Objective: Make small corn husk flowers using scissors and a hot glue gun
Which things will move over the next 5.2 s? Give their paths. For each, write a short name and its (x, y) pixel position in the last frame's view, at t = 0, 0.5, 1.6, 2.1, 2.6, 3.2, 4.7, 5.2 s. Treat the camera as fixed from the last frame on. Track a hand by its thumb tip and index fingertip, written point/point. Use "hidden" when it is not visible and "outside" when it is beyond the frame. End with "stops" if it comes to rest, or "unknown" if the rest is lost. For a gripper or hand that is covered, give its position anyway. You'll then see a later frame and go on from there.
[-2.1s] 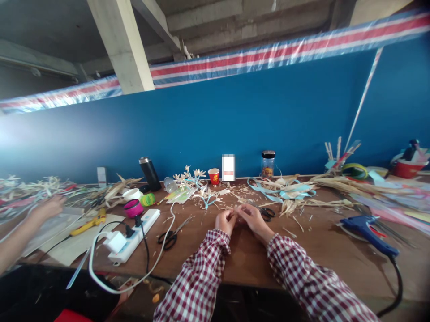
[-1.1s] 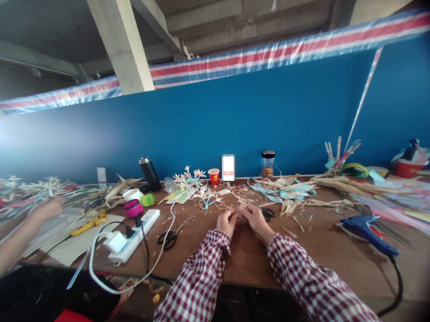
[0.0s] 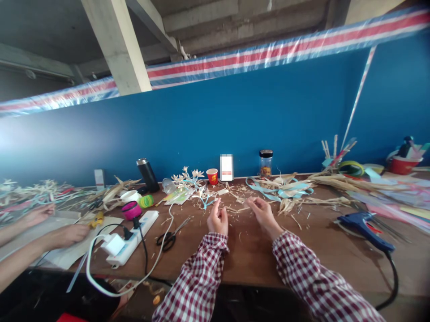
small corn husk flower: hidden (236, 207) (232, 196) (231, 196) (234, 199) (236, 199) (235, 200) (237, 197)
husk flower sprig with blue stem: (204, 199) (204, 199) (204, 199) (204, 199) (204, 199) (204, 199) hidden (195, 177)
left hand: (225, 208)/(225, 201) (235, 212)/(238, 208) (234, 199)/(234, 198) (232, 199)/(233, 201) (232, 204)/(234, 204) (205, 210)/(205, 212) unknown
right hand: (248, 200)/(250, 204) (237, 209)/(238, 213) (234, 196)/(233, 193) (234, 198)/(232, 197) (232, 198)/(233, 200) (235, 196)/(236, 201) stops

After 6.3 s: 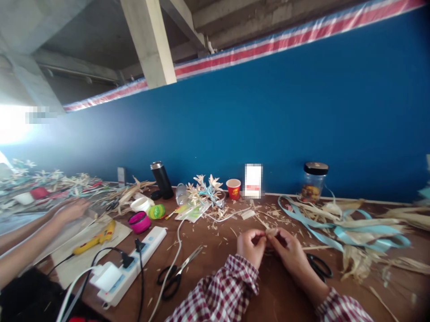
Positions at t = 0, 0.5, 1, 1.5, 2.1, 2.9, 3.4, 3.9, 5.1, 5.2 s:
small corn husk flower: (269, 233) (267, 232) (268, 231) (267, 234) (273, 231) (268, 231) (265, 231) (265, 234) (258, 246) (258, 247)
left hand: (263, 236)/(267, 235) (266, 236)/(265, 233) (268, 237)/(266, 233) (268, 236)/(268, 238) (241, 214)/(237, 212) (241, 216)/(239, 215) (267, 244)/(267, 247) (262, 242)/(263, 242) (250, 238)/(256, 236) (250, 239)/(256, 237)
right hand: (267, 234)/(266, 236) (269, 234)/(270, 233) (271, 233)/(270, 232) (271, 232)/(269, 232) (311, 221)/(295, 221) (261, 237)/(256, 238) (271, 234)/(267, 233) (272, 237)/(266, 240) (274, 240)/(264, 233) (268, 243)/(260, 237)

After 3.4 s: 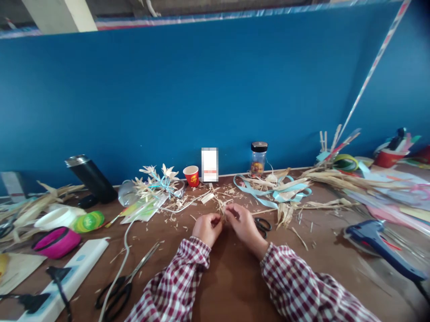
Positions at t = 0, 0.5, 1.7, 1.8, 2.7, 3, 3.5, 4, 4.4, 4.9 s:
small corn husk flower: (222, 210) (223, 213) (217, 225) (217, 226) (217, 224) (218, 226) (219, 220) (221, 218) (215, 223) (216, 220)
small corn husk petal piece: hidden hidden hidden hidden (211, 213) (213, 213) (219, 211) (222, 210) (209, 205) (213, 207)
left hand: (224, 221)/(225, 223) (221, 220)/(221, 220) (210, 220)/(215, 216) (210, 221)/(215, 218) (210, 210)/(210, 211) (210, 208)/(210, 209) (220, 212)/(219, 212) (223, 214)/(221, 215) (211, 209)/(211, 210) (212, 212)/(213, 211)
right hand: (227, 211)/(224, 211) (228, 213)/(224, 218) (230, 215)/(221, 212) (225, 220)/(218, 216) (220, 228)/(218, 221) (221, 220)/(219, 213) (224, 212)/(223, 214) (224, 210)/(224, 213) (219, 219)/(217, 219) (220, 226)/(218, 225)

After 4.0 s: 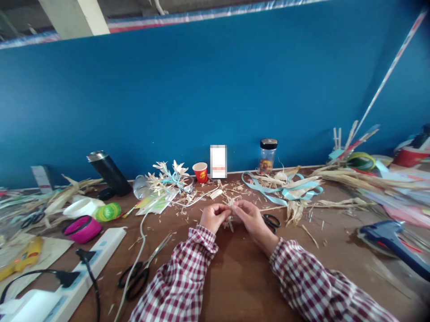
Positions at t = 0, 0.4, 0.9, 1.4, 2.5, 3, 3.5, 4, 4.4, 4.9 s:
small corn husk flower: (230, 213) (224, 218) (225, 215) (232, 209) (234, 207) (234, 207) (237, 207) stops
small corn husk petal piece: (231, 205) (218, 200) (222, 202) hidden hidden hidden hidden hidden hidden hidden
left hand: (232, 209)/(231, 210) (221, 204)/(220, 205) (221, 207)/(222, 206) (231, 211)/(231, 208) (234, 214)/(235, 209) (237, 215)/(236, 209) stops
right hand: (234, 205)/(233, 208) (228, 213)/(226, 214) (229, 220)/(227, 219) (236, 216)/(236, 209) (237, 215)/(239, 210) stops

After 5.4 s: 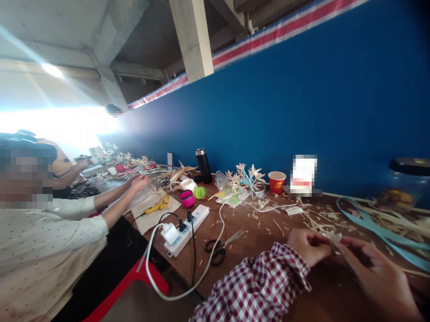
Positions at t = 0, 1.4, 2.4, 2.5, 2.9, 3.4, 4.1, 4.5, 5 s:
left hand: (338, 251)/(332, 243) (338, 245)/(331, 243) stops

